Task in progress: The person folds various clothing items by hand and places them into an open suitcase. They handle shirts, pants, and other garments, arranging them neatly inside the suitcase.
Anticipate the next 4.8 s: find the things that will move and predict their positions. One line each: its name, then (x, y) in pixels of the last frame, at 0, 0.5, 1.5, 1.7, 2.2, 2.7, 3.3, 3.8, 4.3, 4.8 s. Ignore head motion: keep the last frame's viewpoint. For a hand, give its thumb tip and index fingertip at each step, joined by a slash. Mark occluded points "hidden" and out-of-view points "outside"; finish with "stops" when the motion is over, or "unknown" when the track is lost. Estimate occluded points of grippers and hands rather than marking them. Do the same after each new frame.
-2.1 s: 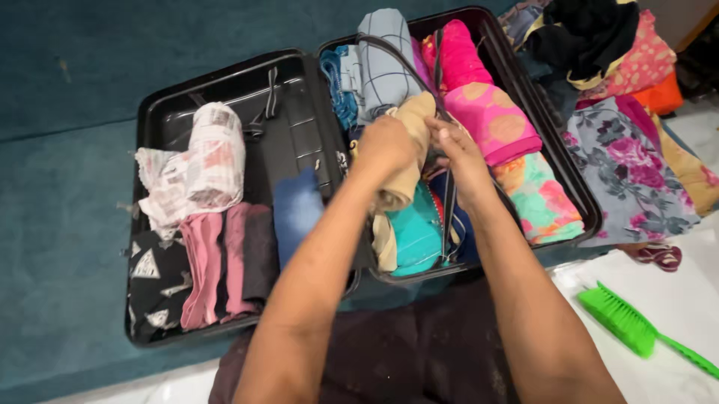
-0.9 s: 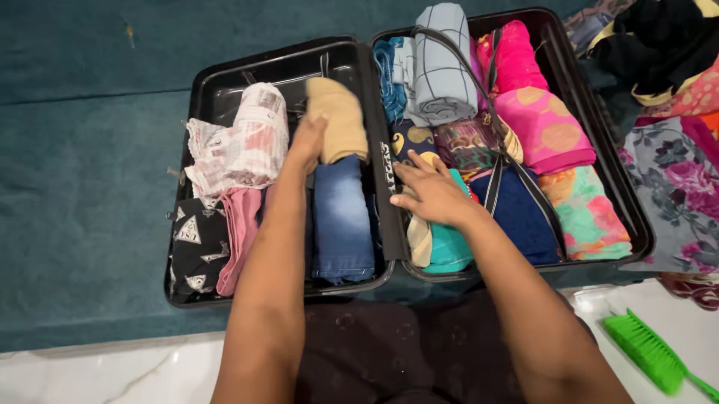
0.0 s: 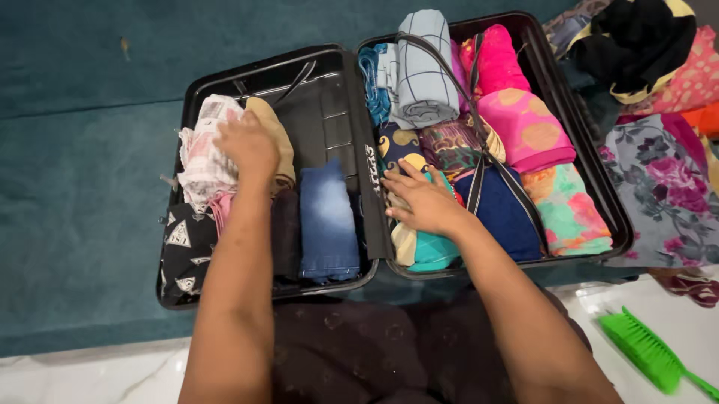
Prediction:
rolled beige garment: (271, 139) (245, 130) (264, 142) stops
black and yellow garment: (635, 45) (635, 45) (635, 45) (635, 45) (635, 45) (635, 45) (641, 56) (460, 124) (489, 141) (494, 127)
left hand: (261, 126)/(250, 109) (281, 157)/(275, 123) (430, 132)/(430, 103) (450, 164)/(460, 130) (462, 161)/(478, 133) (484, 151)/(486, 138) (486, 144)/(486, 134) (445, 131)/(440, 112) (436, 106)/(454, 84) (379, 107)/(386, 98)
right hand: (389, 216)/(385, 181) (397, 218)/(387, 184) (461, 152)/(453, 144) (524, 155)/(507, 143) (573, 166)/(602, 167) (571, 144)/(596, 135) (544, 73)/(555, 65) (550, 127)/(545, 144) (509, 128)/(523, 110) (617, 123)/(657, 117)

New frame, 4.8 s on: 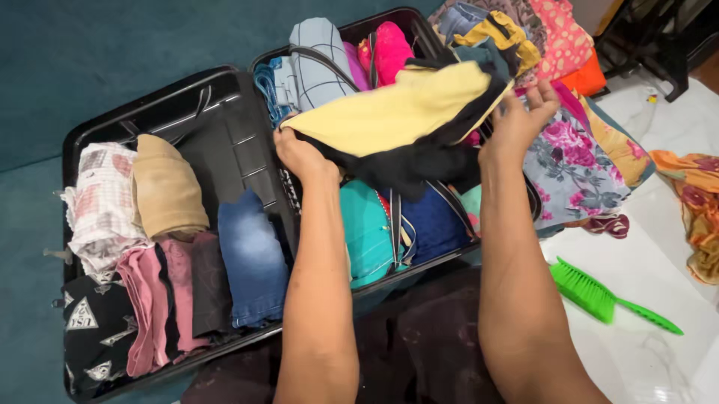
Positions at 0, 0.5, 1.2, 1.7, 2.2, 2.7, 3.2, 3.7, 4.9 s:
black and yellow garment: (402, 123) (407, 122) (417, 106) (423, 121) (409, 137) (410, 139) (424, 143) (441, 136) (442, 137)
left hand: (288, 125)/(293, 115) (314, 113)/(300, 111) (353, 108)/(336, 91) (368, 114)/(369, 108) (307, 118)/(308, 107) (336, 120)/(338, 103) (368, 124)/(368, 107) (434, 202)/(412, 197) (406, 150)/(400, 148)
right hand: (506, 97)/(535, 85) (364, 173)/(387, 134) (447, 92)/(444, 77) (424, 132)/(432, 130) (498, 104)/(500, 92) (418, 114)/(409, 99) (462, 94)/(463, 91) (505, 72)/(503, 94) (488, 78)/(482, 82)

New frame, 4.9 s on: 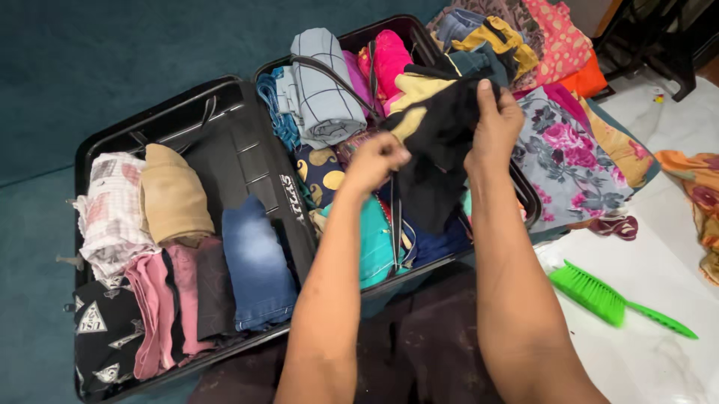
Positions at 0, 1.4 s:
black and yellow garment: (438, 140) (402, 122)
left hand: (404, 154)/(399, 152) (333, 117)/(336, 113)
right hand: (483, 82)/(477, 86) (391, 125)/(393, 119)

